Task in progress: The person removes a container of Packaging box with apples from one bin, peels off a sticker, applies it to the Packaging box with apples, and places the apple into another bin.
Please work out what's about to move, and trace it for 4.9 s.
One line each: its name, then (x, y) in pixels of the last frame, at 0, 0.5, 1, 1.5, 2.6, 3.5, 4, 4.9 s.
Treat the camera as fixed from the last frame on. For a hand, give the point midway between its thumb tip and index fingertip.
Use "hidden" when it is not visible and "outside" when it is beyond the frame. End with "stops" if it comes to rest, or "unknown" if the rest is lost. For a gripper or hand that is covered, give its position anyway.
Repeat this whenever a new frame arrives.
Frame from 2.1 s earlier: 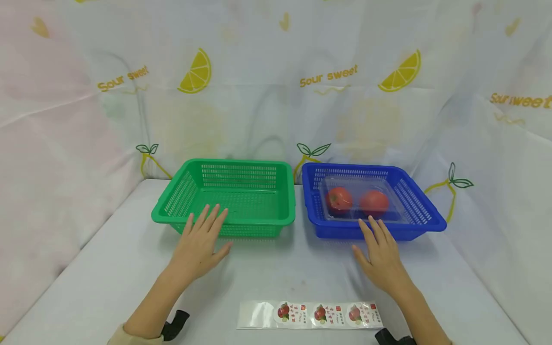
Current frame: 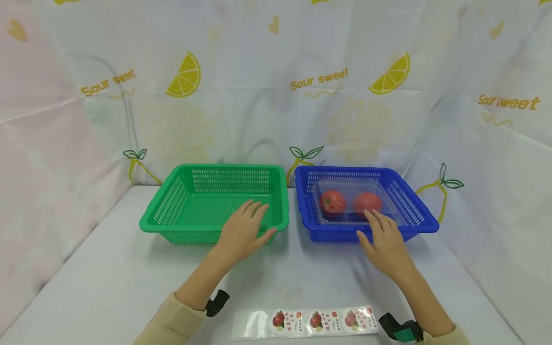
left hand: (267, 217) (282, 218) (303, 220) (297, 211) stops
right hand: (358, 223) (361, 217) (367, 213) (372, 211) (383, 198) (386, 202) (382, 202) (382, 200)

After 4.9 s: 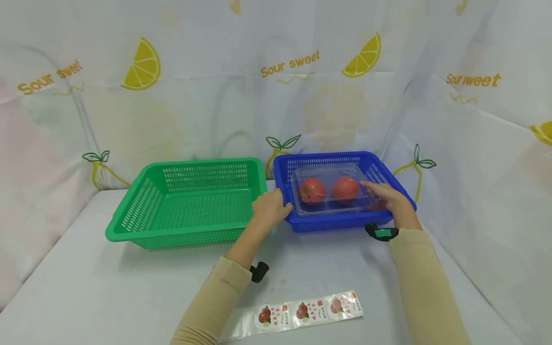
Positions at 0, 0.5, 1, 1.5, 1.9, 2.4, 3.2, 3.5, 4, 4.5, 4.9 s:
clear plastic box with two apples: (330, 188) (328, 188) (328, 186) (327, 183) (329, 179) (330, 176) (329, 174) (329, 173) (329, 178) (330, 185) (323, 190)
right hand: (361, 186) (357, 190) (363, 187) (360, 180) (362, 182) (365, 180) (364, 175) (369, 166) (374, 178) (374, 183) (368, 188)

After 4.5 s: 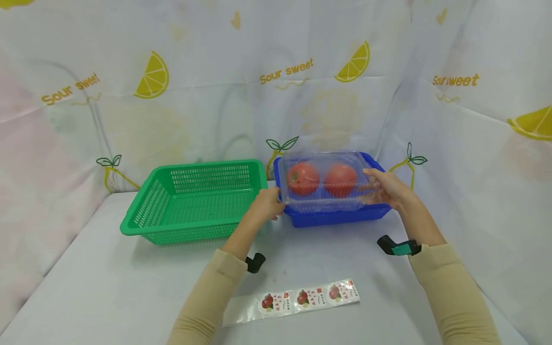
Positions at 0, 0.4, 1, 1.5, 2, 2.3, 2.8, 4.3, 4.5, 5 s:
clear plastic box with two apples: (323, 179) (317, 184) (310, 191) (305, 200) (300, 218) (299, 228) (293, 246) (279, 265) (277, 264) (274, 259)
left hand: (279, 203) (271, 199) (261, 203) (250, 219) (240, 238) (241, 245) (244, 255) (228, 275) (226, 269) (224, 266)
right hand: (366, 178) (359, 183) (350, 188) (346, 191) (340, 208) (343, 218) (340, 233) (322, 257) (319, 257) (313, 253)

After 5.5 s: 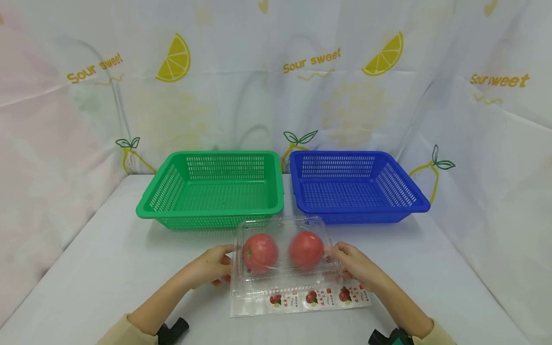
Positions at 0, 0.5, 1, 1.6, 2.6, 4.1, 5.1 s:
sticker backing strip: (300, 299) (300, 299) (300, 299) (301, 300) (300, 307) (309, 321) (299, 326)
apple label sticker: (284, 300) (284, 300) (284, 300) (284, 301) (284, 309) (299, 329) (284, 332)
left hand: (234, 258) (233, 261) (231, 280) (235, 295) (230, 309) outside (237, 344)

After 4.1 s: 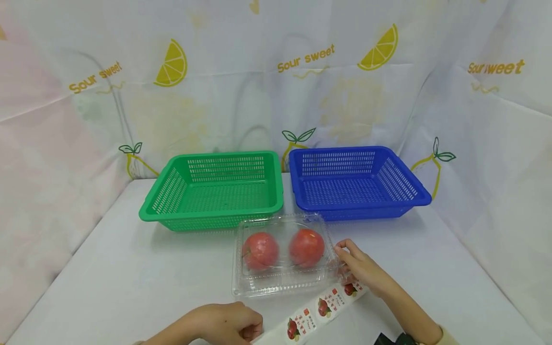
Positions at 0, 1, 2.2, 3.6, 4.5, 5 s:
sticker backing strip: (310, 317) (300, 322) (302, 319) (299, 302) (296, 298) (292, 296)
apple label sticker: (300, 325) (286, 328) (292, 322) (304, 301) (303, 296) (302, 295)
left hand: outside (240, 342) (246, 326) (284, 272) (276, 265) (258, 271)
right hand: (331, 249) (334, 246) (319, 276) (300, 297) (304, 293) (303, 292)

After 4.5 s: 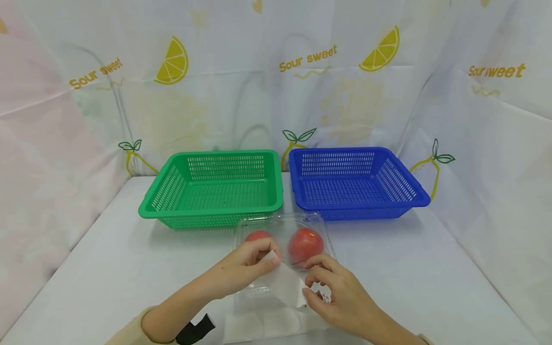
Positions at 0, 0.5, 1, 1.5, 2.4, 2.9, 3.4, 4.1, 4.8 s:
sticker backing strip: (294, 297) (291, 295) (294, 307) (294, 310) (296, 322) stops
apple label sticker: (302, 295) (300, 294) (302, 296) (303, 295) (301, 286) (298, 284) (290, 264) (281, 253) (276, 245)
left hand: (275, 264) (257, 270) (236, 297) (230, 312) (226, 312) (235, 301) (254, 272) (268, 258) (272, 248)
right hand: (302, 293) (302, 291) (306, 289) (307, 287) (304, 280) (299, 281) (293, 260) (284, 248) (280, 245)

